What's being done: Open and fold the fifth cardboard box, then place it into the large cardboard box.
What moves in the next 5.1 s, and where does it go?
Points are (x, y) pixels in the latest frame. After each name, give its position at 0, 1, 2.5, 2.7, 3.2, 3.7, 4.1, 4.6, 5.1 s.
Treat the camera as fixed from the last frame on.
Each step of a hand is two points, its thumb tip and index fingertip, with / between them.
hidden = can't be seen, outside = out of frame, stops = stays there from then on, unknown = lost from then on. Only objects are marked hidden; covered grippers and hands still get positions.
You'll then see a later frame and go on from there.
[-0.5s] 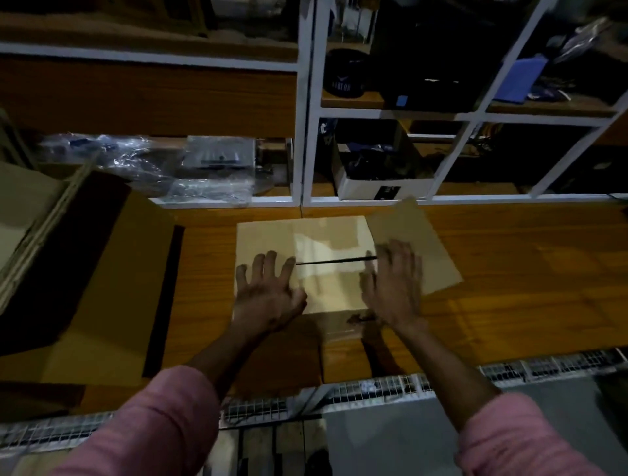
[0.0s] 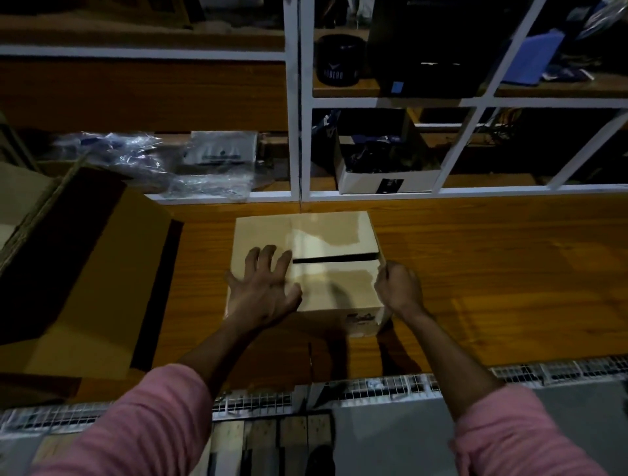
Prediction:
small brown cardboard box: (309, 270) (311, 277) (308, 285) (308, 282) (304, 277) (304, 290) (312, 286) (313, 293) (313, 284)
left hand: (299, 283)/(287, 251) (251, 267)/(241, 257) (274, 276)/(250, 235) (272, 272)/(252, 238) (266, 233)/(257, 242) (290, 322)/(283, 328) (290, 333)/(285, 329) (289, 367)/(261, 307) (286, 350)/(265, 288)
right hand: (383, 267)/(382, 279) (318, 285)/(321, 275) (323, 246)/(316, 225) (323, 239)/(319, 228) (304, 241)/(317, 261) (320, 320)/(314, 314) (332, 338)/(323, 334) (356, 350)/(372, 321) (341, 353)/(370, 299)

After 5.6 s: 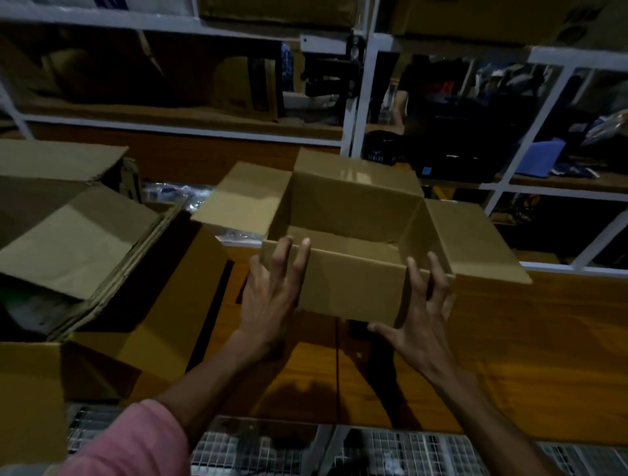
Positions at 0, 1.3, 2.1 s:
small brown cardboard box: (348, 245) outside outside
left hand: (303, 305)/(300, 242) outside outside
right hand: (366, 328)/(411, 259) outside outside

